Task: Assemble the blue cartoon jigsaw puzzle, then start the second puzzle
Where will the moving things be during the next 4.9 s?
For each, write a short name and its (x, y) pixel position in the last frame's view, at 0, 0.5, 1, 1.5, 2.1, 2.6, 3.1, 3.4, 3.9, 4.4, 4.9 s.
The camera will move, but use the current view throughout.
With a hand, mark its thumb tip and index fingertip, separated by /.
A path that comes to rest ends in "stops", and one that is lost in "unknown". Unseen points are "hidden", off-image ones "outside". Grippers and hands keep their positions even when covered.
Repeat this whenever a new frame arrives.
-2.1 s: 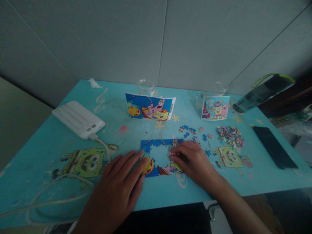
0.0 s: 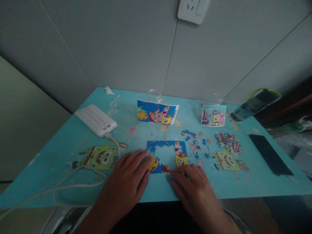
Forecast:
cream and pink puzzle fragment: hidden hidden hidden hidden (176, 174) hidden hidden hidden (181, 177) stops
right hand: (174, 183)/(168, 174) (174, 173)/(167, 166) (173, 174)/(168, 170) (173, 175)/(170, 168) (179, 179)/(177, 170) (183, 182)/(176, 174) (178, 180)/(179, 169) (182, 174)/(180, 167) (187, 174)/(184, 170) (192, 167)/(190, 162) (188, 176)/(180, 168)

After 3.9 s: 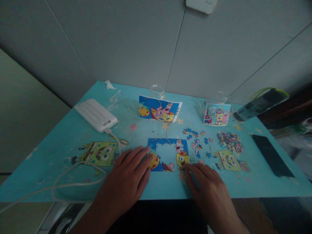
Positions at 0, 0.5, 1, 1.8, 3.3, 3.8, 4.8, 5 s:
cream and pink puzzle fragment: (182, 175) (182, 175) (182, 175) (180, 173) (180, 165) (182, 164) (175, 168) (176, 168)
right hand: (189, 173)/(185, 168) (194, 166)/(191, 161) (190, 175)/(181, 167) (188, 179)/(182, 172) (186, 166)/(181, 163) (187, 167)/(180, 157) (179, 172)/(177, 170) (180, 172)/(176, 170)

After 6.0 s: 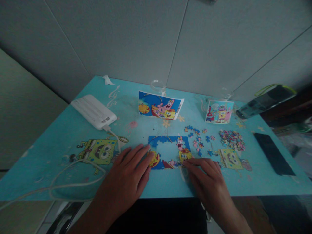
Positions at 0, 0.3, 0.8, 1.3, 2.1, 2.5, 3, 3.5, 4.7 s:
right hand: (192, 171)/(183, 163) (204, 167)/(199, 160) (189, 168)/(184, 162) (191, 170)/(184, 162) (191, 170)/(182, 163) (192, 168)/(186, 161) (197, 166)/(194, 158) (195, 161)/(194, 161) (190, 161)/(183, 157)

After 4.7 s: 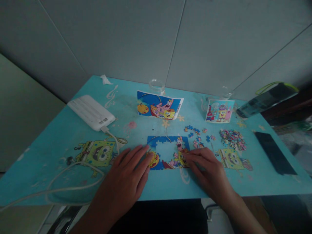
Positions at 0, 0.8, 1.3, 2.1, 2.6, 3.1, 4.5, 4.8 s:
pink puzzle piece: hidden hidden hidden (204, 162) (202, 161) (190, 150) (176, 152) (175, 153)
right hand: (190, 162)/(183, 158) (182, 175)/(174, 163) (181, 180)/(174, 163) (213, 166)/(209, 158) (206, 164)/(205, 164) (193, 153)/(187, 146) (178, 156)/(177, 152) (181, 155)/(177, 152)

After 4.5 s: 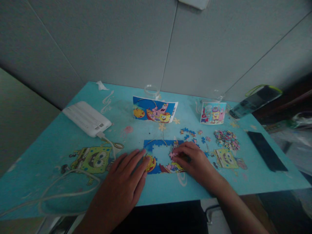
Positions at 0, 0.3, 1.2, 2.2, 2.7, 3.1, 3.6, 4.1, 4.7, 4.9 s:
pink and blue puzzle piece: hidden hidden (194, 147) (194, 147) (192, 145) (191, 145) (191, 145) (191, 145) (172, 154) (168, 154)
right hand: (175, 158)/(173, 155) (177, 158)/(173, 155) (177, 165)/(171, 158) (179, 174)/(174, 168) (192, 150)/(191, 146) (192, 150)/(192, 146) (193, 149)/(193, 146) (194, 149)/(193, 147) (177, 157)/(175, 160) (171, 161)/(170, 162)

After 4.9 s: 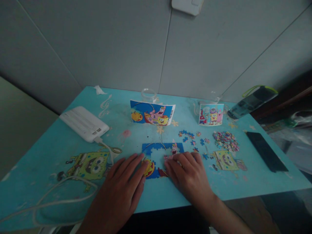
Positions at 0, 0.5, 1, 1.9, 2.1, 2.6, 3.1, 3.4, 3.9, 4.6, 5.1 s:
blue puzzle piece: (206, 156) (206, 156) (206, 156) (206, 156) (206, 156) (206, 156) (206, 156) (206, 156) (205, 156) (194, 156) (190, 158)
right hand: (170, 164)/(169, 165) (168, 163)/(165, 158) (168, 163)/(167, 159) (169, 162)/(168, 158) (169, 162)/(168, 158) (173, 162)/(168, 160) (210, 164)/(205, 159) (211, 160)/(209, 156) (207, 159)/(207, 156) (197, 160)/(194, 154) (195, 163)/(192, 159)

